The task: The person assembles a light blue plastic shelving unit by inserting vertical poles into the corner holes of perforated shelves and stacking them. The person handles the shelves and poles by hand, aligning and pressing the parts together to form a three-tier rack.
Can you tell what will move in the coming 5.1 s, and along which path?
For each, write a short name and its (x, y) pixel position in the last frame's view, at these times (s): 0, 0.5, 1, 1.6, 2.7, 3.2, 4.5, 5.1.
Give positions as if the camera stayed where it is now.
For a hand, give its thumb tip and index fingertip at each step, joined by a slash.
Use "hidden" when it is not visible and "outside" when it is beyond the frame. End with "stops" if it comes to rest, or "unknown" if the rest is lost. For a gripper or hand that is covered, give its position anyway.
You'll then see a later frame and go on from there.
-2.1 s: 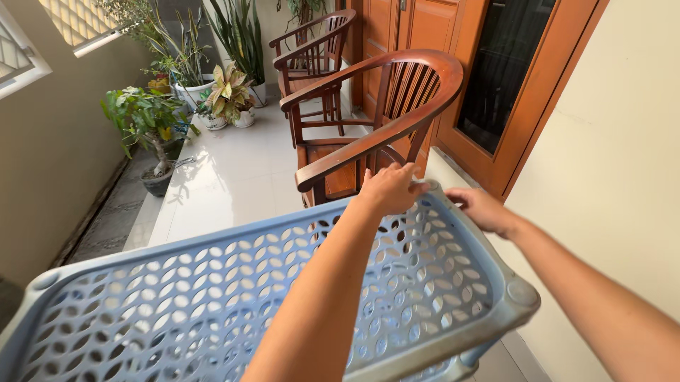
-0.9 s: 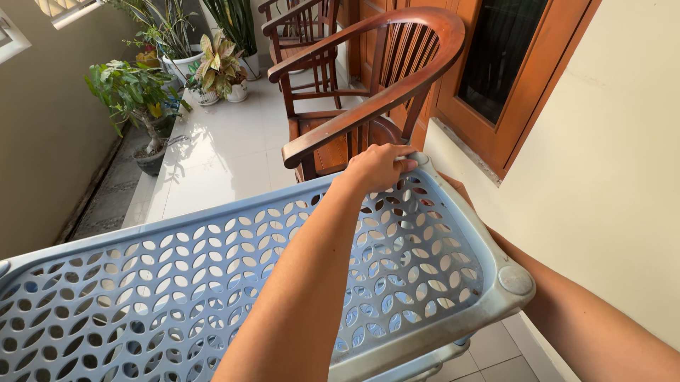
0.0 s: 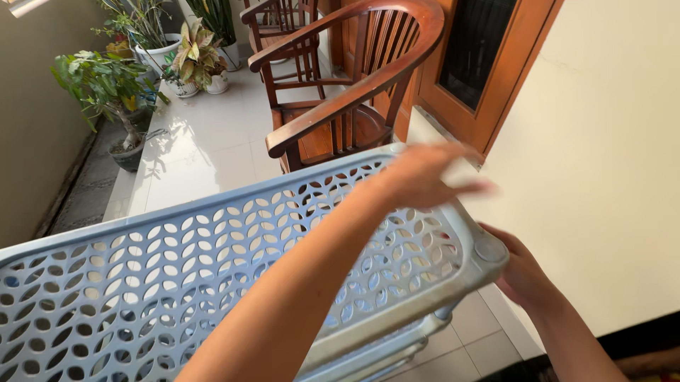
light blue perforated plastic shelf: (228, 271) (236, 265) (235, 265) (241, 259) (158, 331) (184, 284) (30, 350) outside
left hand: (485, 196)/(472, 166) (520, 265)/(495, 234) (515, 257)/(499, 233) (518, 249)/(500, 226) outside (36, 273)/(19, 245) outside outside
right hand: (472, 241)/(456, 224) (488, 270)/(476, 256) (486, 265)/(477, 251) (483, 262)/(476, 250) (21, 327)/(36, 306) outside outside outside

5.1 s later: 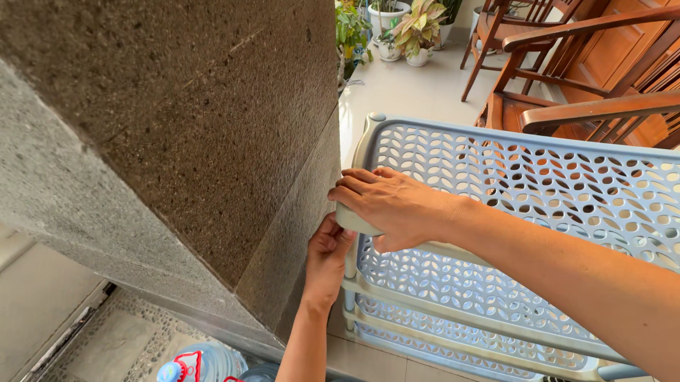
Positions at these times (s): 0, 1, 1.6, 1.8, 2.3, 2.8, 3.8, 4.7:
light blue perforated plastic shelf: (526, 202) (524, 185) (504, 170) (500, 173) (562, 196) (541, 193) (527, 191) (556, 194)
left hand: (355, 229)/(357, 216) (305, 125)/(312, 92) (388, 135)/(367, 118) (394, 149)/(367, 122) (513, 158)/(491, 131) outside outside outside
right hand: (383, 243)/(333, 197) (302, 199)/(310, 146) (361, 38)/(378, 12) (348, 94)/(362, 87) (487, 94)/(486, 89) outside outside outside

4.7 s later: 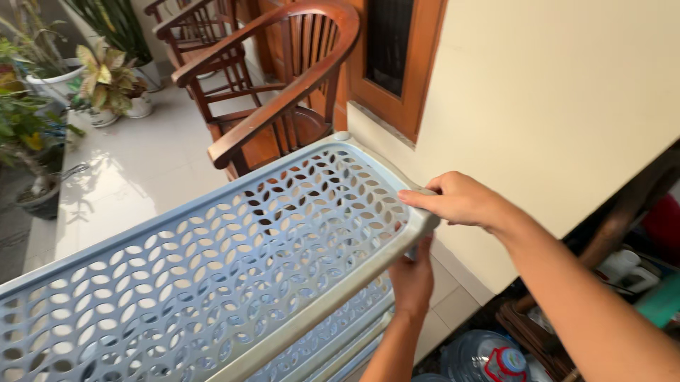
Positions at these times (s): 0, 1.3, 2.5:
light blue perforated plastic shelf: (218, 260) (220, 271) (172, 304)
left hand: (428, 232)/(407, 222) (384, 209)/(373, 187) (216, 348)/(205, 323)
right hand: (402, 197)/(425, 212) (371, 154)/(400, 95) (359, 238)/(371, 201)

